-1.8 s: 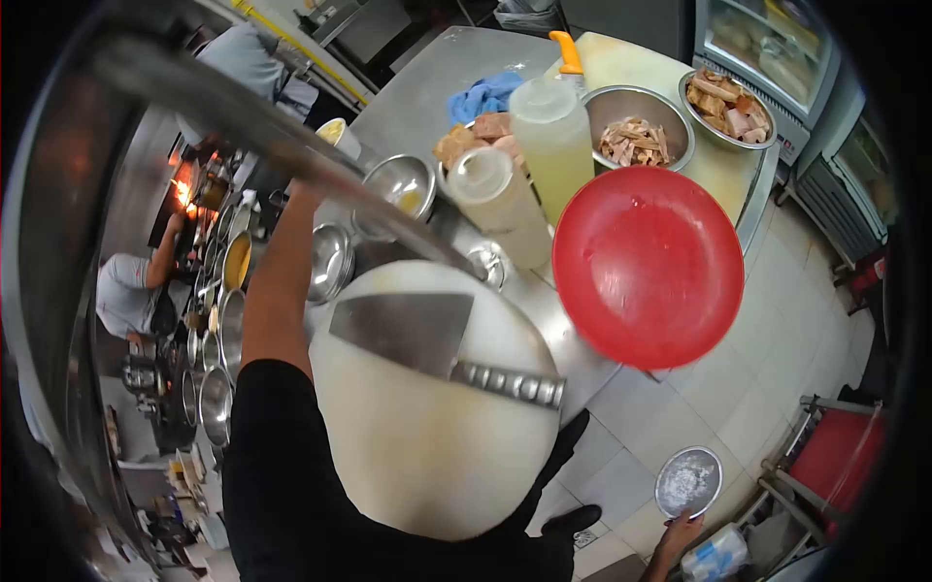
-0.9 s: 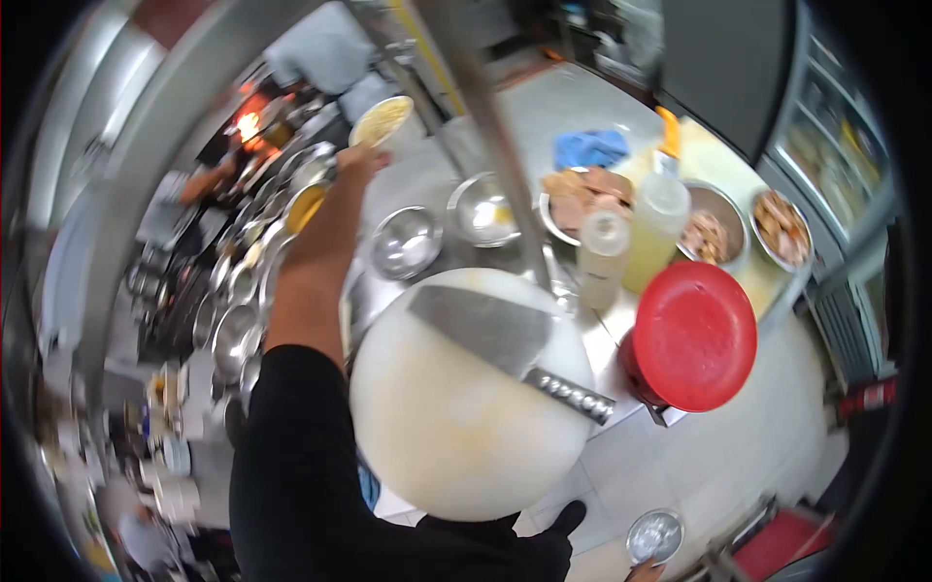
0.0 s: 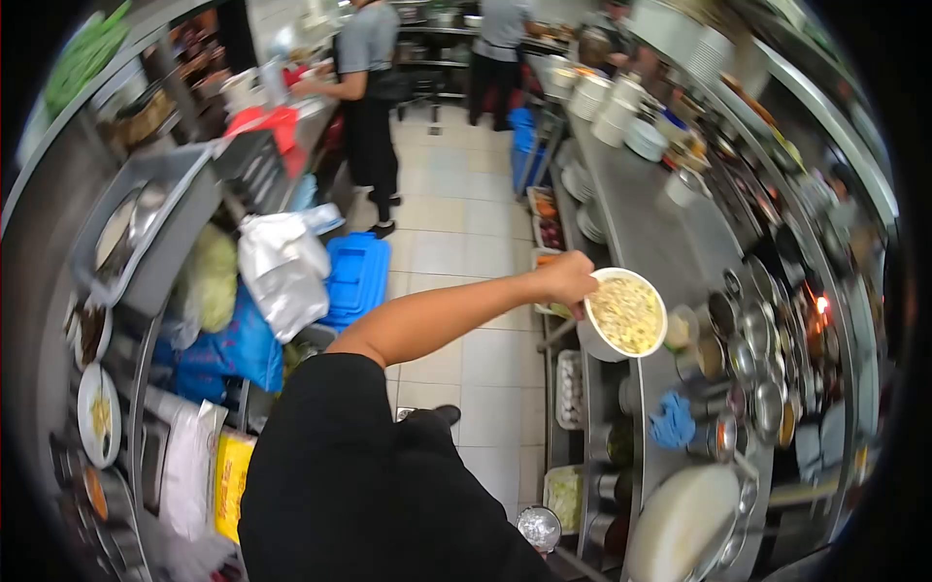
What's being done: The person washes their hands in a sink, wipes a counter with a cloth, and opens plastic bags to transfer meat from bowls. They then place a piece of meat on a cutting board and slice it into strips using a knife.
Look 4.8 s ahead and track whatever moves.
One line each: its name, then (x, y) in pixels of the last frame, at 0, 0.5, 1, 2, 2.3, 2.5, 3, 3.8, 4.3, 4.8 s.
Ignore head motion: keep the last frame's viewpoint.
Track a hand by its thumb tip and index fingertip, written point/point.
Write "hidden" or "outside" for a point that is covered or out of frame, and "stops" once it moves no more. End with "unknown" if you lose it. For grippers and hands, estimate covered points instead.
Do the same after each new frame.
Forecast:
small steel bowl with white residue: (537, 528) (543, 417) (527, 369) (509, 504) outside outside outside hidden hidden outside
white paper tub of yellowish food: (623, 314) (362, 139) (307, 119) hidden hidden hidden hidden hidden hidden hidden
left hand: (593, 287)/(589, 296) (345, 149)/(346, 155) (322, 126)/(318, 130) (487, 403)/(507, 393) (515, 476)/(540, 460) (504, 572)/(536, 560) outside unknown
right hand: (537, 548)/(542, 549) (547, 426)/(552, 428) (534, 373)/(537, 369) (494, 523)/(491, 523) outside outside outside unknown

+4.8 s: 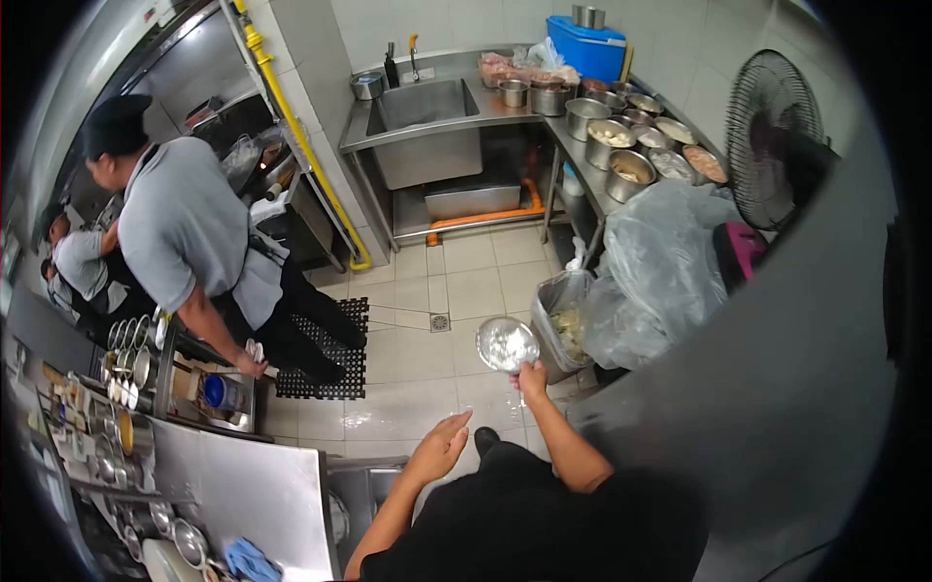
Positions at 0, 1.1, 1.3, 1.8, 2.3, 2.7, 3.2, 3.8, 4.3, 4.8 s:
small steel bowl with white residue: (507, 345) (428, 125) (423, 138) (416, 141) (416, 141) (416, 141) (416, 141) hidden hidden hidden
blue cloth: (250, 560) (250, 560) (250, 560) (250, 560) (250, 560) (250, 560) (250, 560) (250, 560) (250, 560) (286, 543)
left hand: (464, 433)/(466, 411) (395, 167)/(387, 172) (394, 150)/(391, 159) (417, 67)/(419, 69) (425, 67)/(425, 66) (417, 83)/(416, 83) (386, 171)/(390, 180) (473, 330)/(468, 364) (514, 404)/(523, 413) (481, 545)/(480, 557)
right hand: (522, 360)/(518, 360) (432, 119)/(433, 123) (430, 123)/(432, 129) (421, 74)/(419, 79) (417, 76)/(414, 75) (426, 81)/(422, 74) (397, 93)/(397, 97) (349, 345)/(345, 355) (257, 571)/(245, 561) (280, 542)/(271, 544)

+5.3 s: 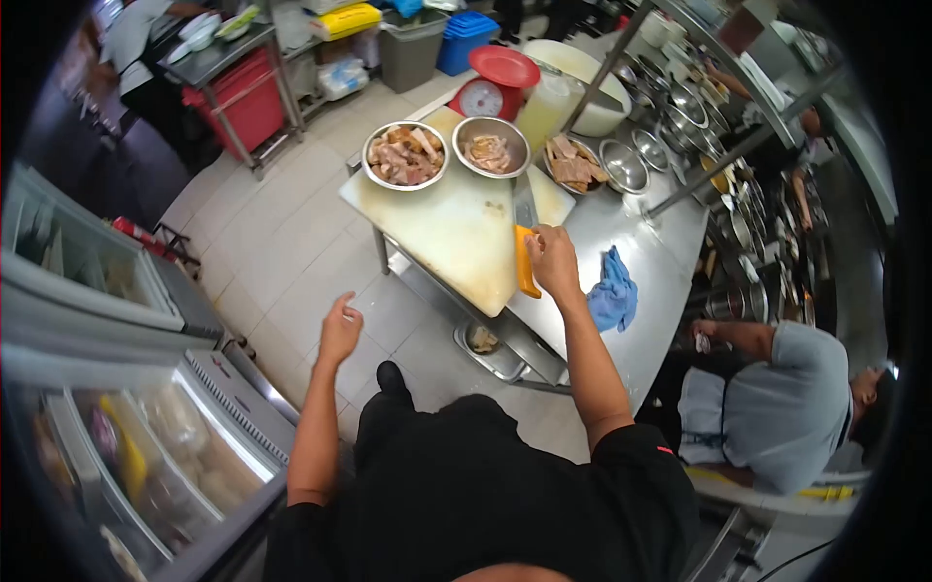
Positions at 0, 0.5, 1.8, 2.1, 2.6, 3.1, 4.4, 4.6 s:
small empty steel bowl: hidden hidden hidden hidden hidden outside (665, 57) (674, 38)
left hand: (362, 315)/(356, 301) (366, 166)/(364, 171) (301, 243)/(311, 250) (261, 202)/(264, 209) (308, 114)/(307, 120) (348, 66)/(354, 64) (516, 20)/(511, 23) (531, 29)/(529, 32)
right hand: (528, 243)/(536, 234) (528, 268)/(547, 246) (384, 184)/(371, 194) (278, 92)/(262, 122) (350, 29)/(346, 24) outside (660, 65)/(661, 69) (668, 47)/(668, 49)

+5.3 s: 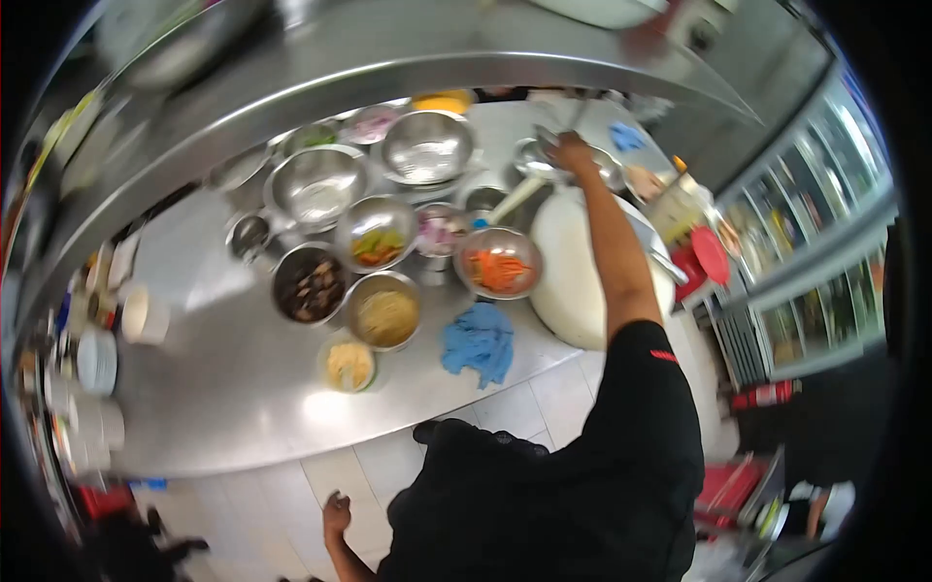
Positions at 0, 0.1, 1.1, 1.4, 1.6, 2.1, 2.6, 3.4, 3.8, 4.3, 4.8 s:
small empty steel bowl: (553, 144) (539, 161) hidden hidden hidden hidden hidden hidden hidden hidden hidden
left hand: (347, 498)/(336, 492) (343, 503)/(344, 496) outside outside outside unknown
right hand: (547, 147)/(558, 137) (512, 146)/(521, 124) outside outside unknown

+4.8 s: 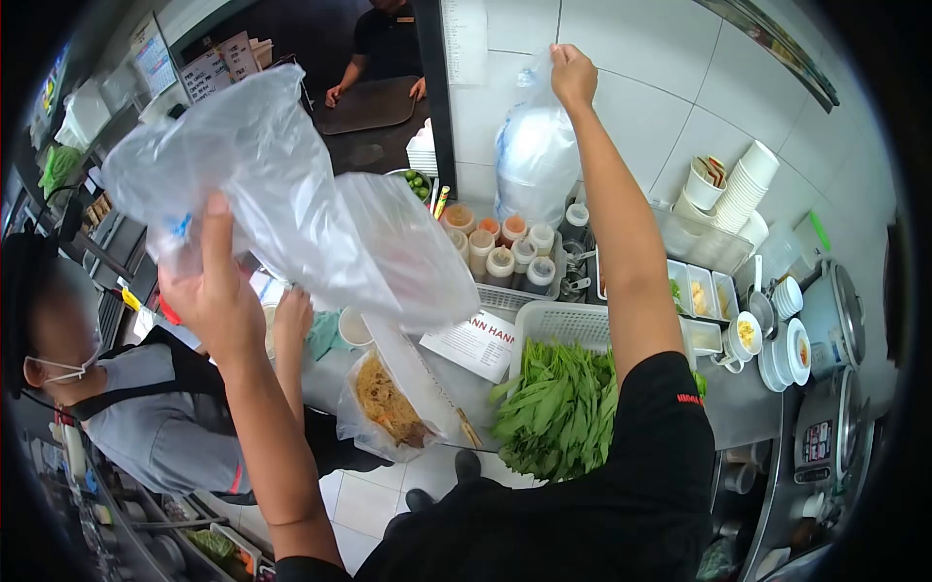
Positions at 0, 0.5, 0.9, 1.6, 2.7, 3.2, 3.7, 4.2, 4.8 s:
clear plastic bag: (284, 204) (304, 433) (318, 509) outside (185, 570) (172, 553) (173, 532) (129, 445) (110, 413)
clear plastic bag: (536, 96) (531, 127) (553, 32) hidden (172, 531) (150, 517) (164, 493) (156, 417) (112, 399)
left hand: (213, 205)/(204, 191) (213, 442)/(180, 417) (259, 528)/(265, 503) outside (161, 553)/(154, 512) (155, 534)/(156, 526) (156, 510)/(162, 512) (123, 424)/(129, 431) (103, 404)/(108, 412)
right hand: (554, 49)/(552, 56) (541, 105)/(543, 95) (571, 12)/(576, 10) (189, 448)/(184, 418) (148, 510)/(152, 502) (153, 516)/(152, 511) (171, 486)/(171, 485) (199, 410)/(201, 411) (117, 383)/(121, 383)

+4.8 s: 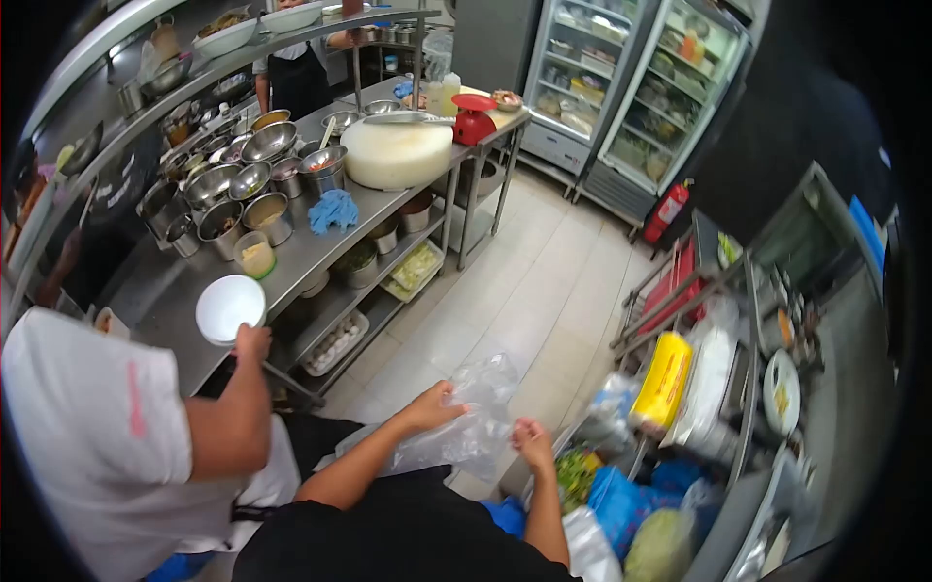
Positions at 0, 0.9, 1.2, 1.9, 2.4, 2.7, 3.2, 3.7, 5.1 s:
clear plastic bag: (444, 429) (462, 305) (424, 328) (404, 423) (396, 420) (393, 418) (381, 426) (482, 426) (578, 406)
clear plastic bag: (482, 410) (457, 279) (410, 309) (393, 423) (390, 421) (388, 419) (374, 426) (473, 436) (583, 414)
white paper tub for orange-brown food: (111, 324) (111, 324) (111, 324) (111, 324) (110, 332) (106, 332) (128, 359) (375, 512) hidden
left hand: (466, 410)/(453, 395) (452, 283)/(431, 292) (408, 317)/(390, 333) (400, 431)/(400, 446) (403, 425)/(409, 436) (394, 426)/(399, 437) (376, 433)/(381, 447) (482, 433)/(492, 444) (596, 402)/(597, 402)
right hand: (516, 426)/(516, 426) (505, 264)/(503, 263) (420, 230)/(415, 233) (157, 281)/(159, 285) (114, 318)/(123, 322) (112, 322)/(117, 326) (134, 336)/(143, 343) (335, 492)/(348, 488) outside

